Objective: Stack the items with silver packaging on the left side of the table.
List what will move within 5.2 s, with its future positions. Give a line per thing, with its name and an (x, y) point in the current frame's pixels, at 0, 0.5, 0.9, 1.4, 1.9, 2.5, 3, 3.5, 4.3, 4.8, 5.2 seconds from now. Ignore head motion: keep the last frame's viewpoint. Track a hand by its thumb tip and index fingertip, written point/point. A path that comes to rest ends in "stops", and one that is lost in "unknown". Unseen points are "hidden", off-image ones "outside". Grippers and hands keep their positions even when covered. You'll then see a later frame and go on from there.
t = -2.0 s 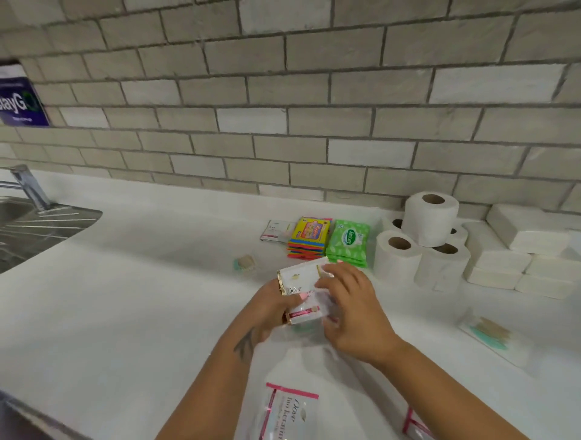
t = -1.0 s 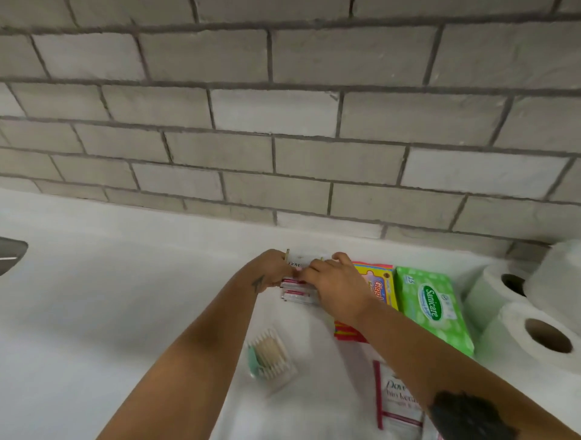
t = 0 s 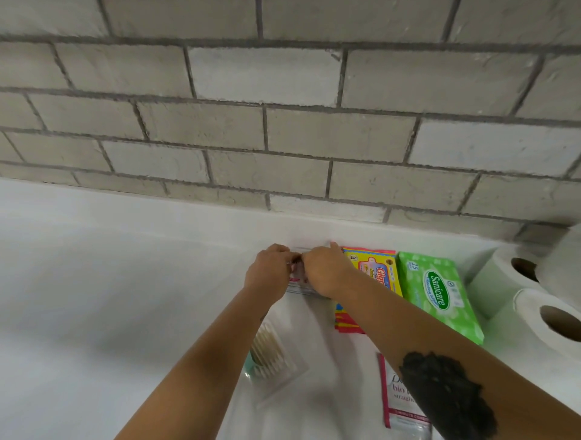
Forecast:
silver Dove sachet: hidden hidden hidden hidden hidden hidden hidden hidden outside (342, 297) (301, 260)
left hand: (289, 266)/(299, 254) (301, 245)/(302, 231) (402, 289)/(403, 258) outside unknown
right hand: (312, 265)/(308, 263) (313, 254)/(309, 234) (448, 303)/(436, 256) outside unknown

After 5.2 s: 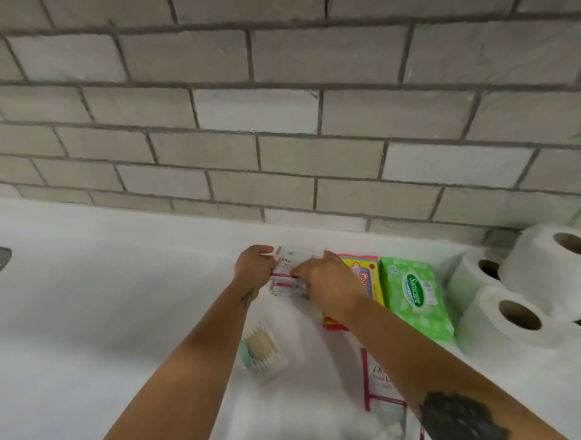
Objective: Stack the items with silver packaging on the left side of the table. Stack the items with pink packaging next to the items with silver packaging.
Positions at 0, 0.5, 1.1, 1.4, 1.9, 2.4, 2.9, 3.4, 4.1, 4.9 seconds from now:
silver Dove sachet: (292, 266) (295, 270) (298, 274) stops
pink-edged Dove sachet: (415, 426) (415, 426) (415, 426) (415, 426) (415, 426) (440, 434) (446, 427) (369, 339) (266, 290) (241, 291)
pink-edged Dove sachet: (383, 381) (383, 381) (383, 381) (383, 381) (383, 381) (383, 381) (391, 383) (398, 385) (404, 383) (337, 318)
left hand: (276, 258)/(273, 252) (277, 264)/(274, 258) (286, 261)/(289, 249) (293, 266)/(297, 256) (358, 341)/(357, 325) outside/(446, 379) (458, 430)/(444, 402) (368, 336)/(361, 318) (251, 292)/(251, 278) (241, 300)/(249, 283)
right hand: (307, 279)/(288, 269) (297, 289)/(294, 279) (306, 272)/(302, 267) (327, 272)/(317, 258) (447, 361)/(432, 340) (504, 414)/(485, 387) (506, 385)/(495, 367) (409, 389)/(406, 342) (416, 379)/(405, 358) (342, 336)/(348, 316)

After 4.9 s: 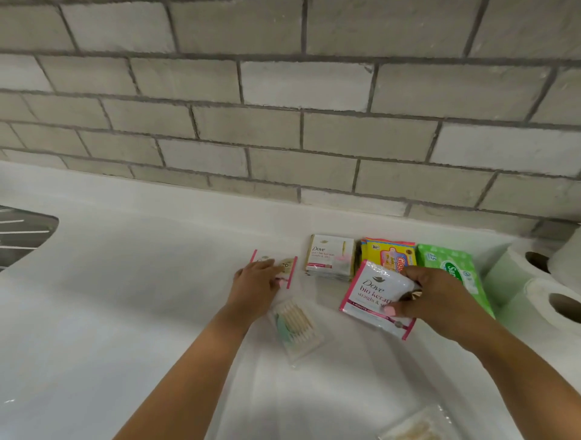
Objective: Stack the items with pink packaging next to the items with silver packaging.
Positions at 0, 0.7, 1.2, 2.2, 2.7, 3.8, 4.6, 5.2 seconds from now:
pink-edged Dove sachet: (276, 269) (283, 252) hidden hidden hidden (280, 253) stops
pink-edged Dove sachet: (381, 298) (366, 288) (306, 244) (284, 252) stops
left hand: (276, 277)/(283, 261) (288, 261)/(291, 248) (296, 240)/(298, 239) (272, 244)/(276, 235) (274, 239)/(275, 229) outside outside outside
right hand: (383, 317)/(389, 297) (368, 302)/(373, 286) (306, 252)/(313, 229) (285, 265)/(290, 264) (287, 261)/(279, 239) outside outside outside

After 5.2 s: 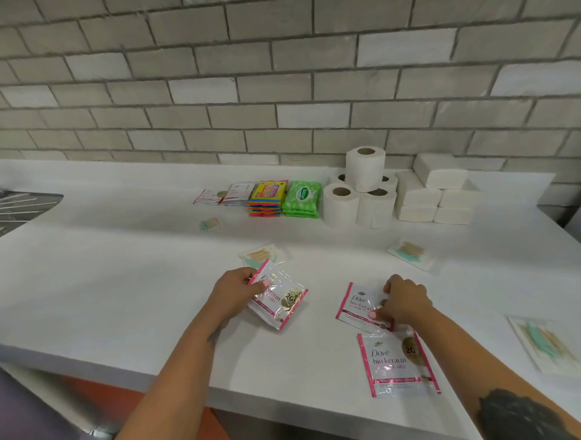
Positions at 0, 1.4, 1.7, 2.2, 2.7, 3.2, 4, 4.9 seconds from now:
pink-edged Dove sachet: (276, 295) (240, 212) (209, 200) (196, 186) (208, 190) stops
pink-edged Dove sachet: (365, 308) (242, 214) (211, 202) (197, 187) (209, 191) stops
left hand: (272, 284)/(268, 284) (240, 216)/(238, 209) (211, 206)/(214, 201) (189, 190)/(195, 189) (202, 195)/(204, 196) (208, 193)/(211, 186) (207, 203)/(212, 191) (210, 205)/(206, 185)
right hand: (365, 314)/(387, 290) (246, 211)/(259, 187) (219, 225)/(218, 207) (212, 202)/(198, 196) (215, 201)/(211, 201) (212, 197)/(216, 196) (206, 197)/(211, 196) (209, 202)/(215, 196)

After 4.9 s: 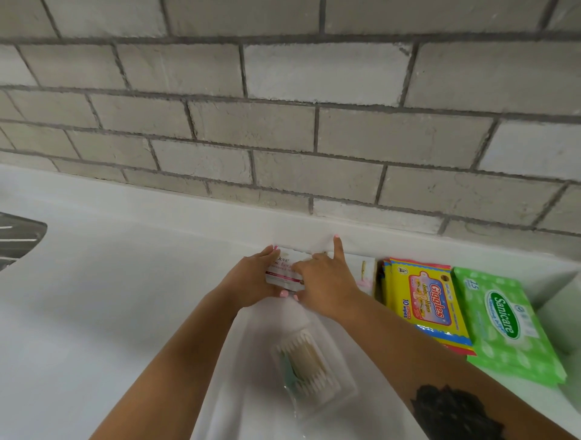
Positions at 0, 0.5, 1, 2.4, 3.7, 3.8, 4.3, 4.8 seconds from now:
pink-edged Dove sachet: hidden hidden hidden hidden outside outside (346, 304) (293, 263)
left hand: (288, 293)/(278, 245) (293, 291)/(279, 244) (314, 272)/(318, 247) unknown
right hand: (289, 289)/(295, 272) (287, 282)/(292, 259) (378, 280)/(368, 260) unknown

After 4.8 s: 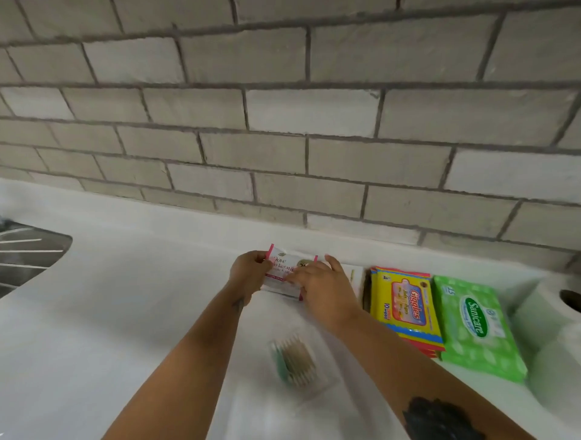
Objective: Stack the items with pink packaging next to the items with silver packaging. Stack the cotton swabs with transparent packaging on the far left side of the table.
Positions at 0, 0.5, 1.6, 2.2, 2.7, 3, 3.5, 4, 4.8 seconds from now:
clear cotton swab packet: (295, 362) (295, 362) (313, 380) (306, 386) (273, 373) (309, 388) (311, 363) (299, 351) (275, 389)
clear cotton swab packet: hidden hidden outside outside (307, 393) (315, 383) (309, 358) (299, 346) (276, 384)
left hand: (268, 261)/(273, 258) (267, 266)/(264, 257) (305, 368)/(324, 355) (299, 368)/(304, 357) (267, 378)/(274, 353) (317, 378)/(291, 344) (324, 374)/(312, 355) (323, 362)/(307, 343) (276, 410)/(283, 367)
right hand: (308, 291)/(283, 278) (289, 293)/(288, 284) outside outside/(377, 432) (287, 370)/(282, 365) (346, 349)/(329, 344) (332, 342)/(350, 315) (310, 352)/(308, 334) (277, 414)/(276, 375)

